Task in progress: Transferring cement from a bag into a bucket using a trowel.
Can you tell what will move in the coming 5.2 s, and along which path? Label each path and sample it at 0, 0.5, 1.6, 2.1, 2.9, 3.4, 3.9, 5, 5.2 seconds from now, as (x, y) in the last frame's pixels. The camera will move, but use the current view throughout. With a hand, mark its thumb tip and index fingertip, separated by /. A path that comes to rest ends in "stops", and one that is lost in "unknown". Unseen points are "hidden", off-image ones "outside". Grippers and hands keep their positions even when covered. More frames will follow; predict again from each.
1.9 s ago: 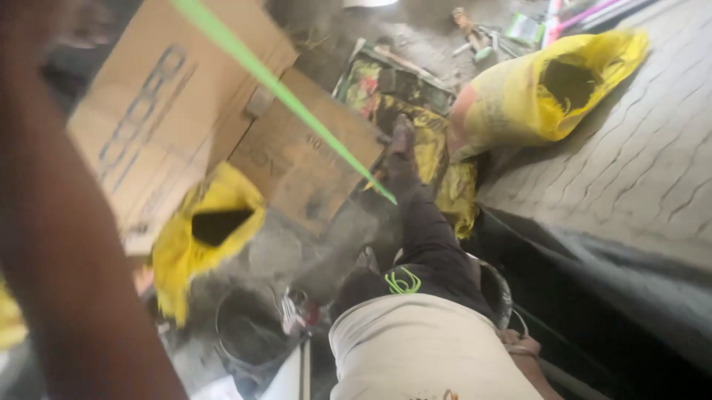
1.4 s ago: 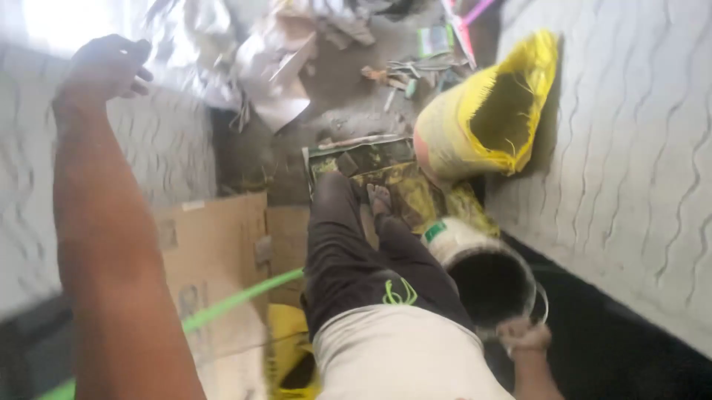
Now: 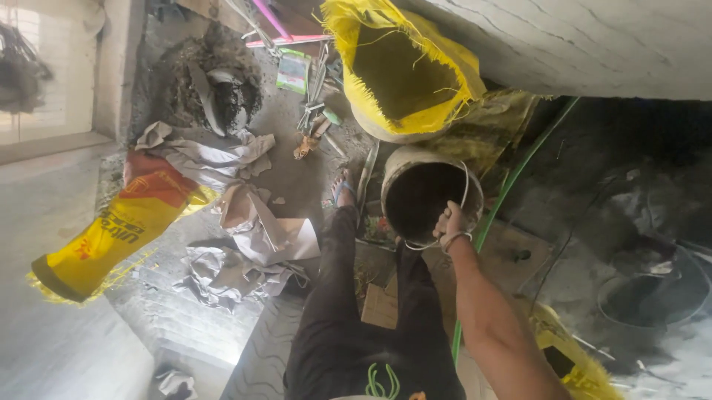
metal trowel: (327, 134) (327, 134) (327, 134) (311, 136) (350, 192) (422, 118) (445, 70) (433, 87) (423, 101)
right hand: (451, 204)/(451, 218) (457, 202)/(451, 213) (357, 224)/(354, 231) (315, 154)/(325, 143) (337, 231)/(339, 230) (413, 174)/(426, 165) (432, 116)/(446, 101) (414, 115)/(422, 111) (400, 126)/(411, 117)

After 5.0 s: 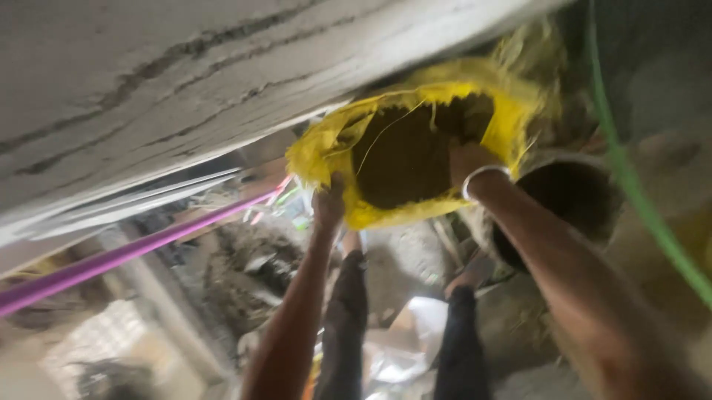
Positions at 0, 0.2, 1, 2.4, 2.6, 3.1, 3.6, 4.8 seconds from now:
metal trowel: (454, 122) (453, 141) (391, 170) (462, 135) (468, 150) (502, 196) (613, 242) (608, 236)
open yellow cement bag: (414, 147) (402, 148) (393, 146) (405, 128) (408, 130) stops
left hand: (337, 177)/(340, 181) (342, 178)/(344, 184) (339, 184)/(334, 190) (388, 215)/(384, 210) (381, 200)/(374, 182) (371, 168)/(347, 139) (376, 196)/(370, 176) (327, 185)/(304, 168)
right hand: (455, 161)/(457, 147) (446, 179)/(448, 159) (403, 198)/(403, 201) (448, 187)/(443, 182) (456, 207)/(451, 197) (494, 270)/(491, 236) (574, 296)/(562, 273) (569, 275)/(591, 258)

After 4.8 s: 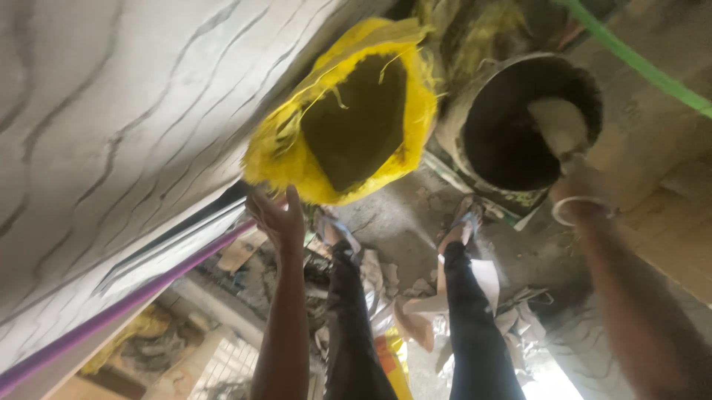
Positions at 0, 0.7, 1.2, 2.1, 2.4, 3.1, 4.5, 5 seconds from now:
metal trowel: (560, 127) (381, 121) (357, 88) (345, 76) (350, 103) (361, 110) (349, 122) (366, 133)
left hand: (290, 186)/(265, 180) (269, 147)/(267, 163) (260, 159)/(270, 163) (241, 157)/(258, 158) (243, 159)/(257, 149) (251, 158)/(265, 156) (231, 148)/(241, 140) (237, 152)/(244, 149)
right hand: (557, 177)/(577, 151) (400, 163)/(406, 165) (371, 104)/(375, 93) (370, 113)/(357, 82) (377, 123)/(372, 100) (380, 149)/(380, 126) (377, 167)/(379, 164) (408, 190)/(406, 176)

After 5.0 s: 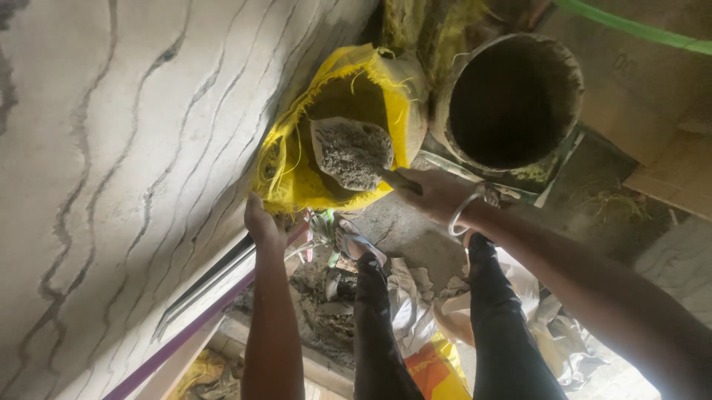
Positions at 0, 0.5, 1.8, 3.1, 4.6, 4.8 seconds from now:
metal trowel: (353, 153) (489, 124) (547, 103) (359, 98) (335, 178) (329, 166)
open yellow cement bag: (339, 131) (342, 140) (334, 135) (307, 154) (323, 143) (324, 145)
left hand: (250, 195)/(256, 191) (251, 202)/(261, 192) (255, 201)/(266, 197) (385, 211)/(383, 213) (351, 223)/(355, 215) (348, 223)/(350, 217)
right hand: (400, 194)/(398, 182) (528, 183)/(520, 167) (555, 152)/(563, 140) (380, 129)/(382, 114) (348, 189)/(352, 177) (346, 188)/(349, 171)

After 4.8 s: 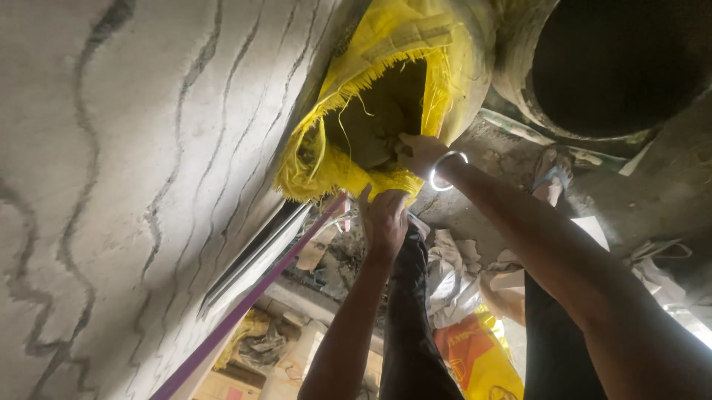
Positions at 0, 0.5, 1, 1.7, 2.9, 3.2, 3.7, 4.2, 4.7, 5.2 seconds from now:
metal trowel: (378, 133) (389, 111) (396, 108) (484, 128) (660, 27) (673, 22) (707, 45) (419, 126) (422, 55) (416, 61)
open yellow cement bag: (378, 111) (381, 103) (380, 108) (394, 107) (402, 97) (397, 107) (388, 105) (386, 107) (392, 103) (386, 101)
left hand: (403, 203)/(405, 196) (409, 203)/(407, 195) (414, 201)/(411, 194) (416, 202)/(413, 193) (464, 175)/(456, 166) (468, 134)/(436, 130) (487, 165)/(468, 148) (371, 167)/(365, 197) (385, 177)/(385, 173) (386, 177)/(392, 181)
right hand: (398, 159)/(401, 137) (422, 143)/(422, 133) (430, 140)/(431, 137) (550, 187)/(534, 161) (671, 75)/(679, 62) (686, 90)/(701, 51) (694, 133)/(695, 127) (458, 186)/(467, 166) (449, 100)/(439, 69) (436, 84)/(420, 62)

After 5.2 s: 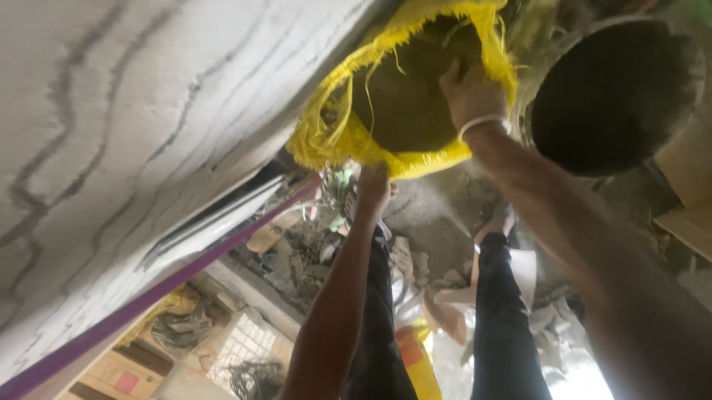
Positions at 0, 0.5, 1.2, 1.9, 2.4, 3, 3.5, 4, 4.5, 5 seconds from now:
metal trowel: (451, 56) (466, 35) (439, 65) (419, 88) (399, 116) (380, 97) (401, 90) (459, 100) (598, 115) (599, 113)
open yellow cement bag: (406, 89) (412, 91) (413, 98) (410, 104) (410, 101) (403, 96) (397, 86) stops
left hand: (385, 163)/(388, 170) (387, 164)/(388, 168) (388, 163)/(382, 172) (394, 164)/(392, 165) (396, 171)/(394, 177) (359, 150)/(359, 165) (317, 147)/(335, 162) (308, 175)/(324, 185) (377, 215)/(385, 228) (402, 234)/(408, 248)
right hand: (462, 84)/(453, 58) (473, 85)/(468, 50) (450, 77)/(458, 44) (452, 121)/(447, 90) (420, 158)/(416, 134) (405, 142)/(409, 116) (439, 145)/(440, 116) (505, 173)/(500, 140) (632, 206)/(627, 173) (600, 153)/(613, 141)

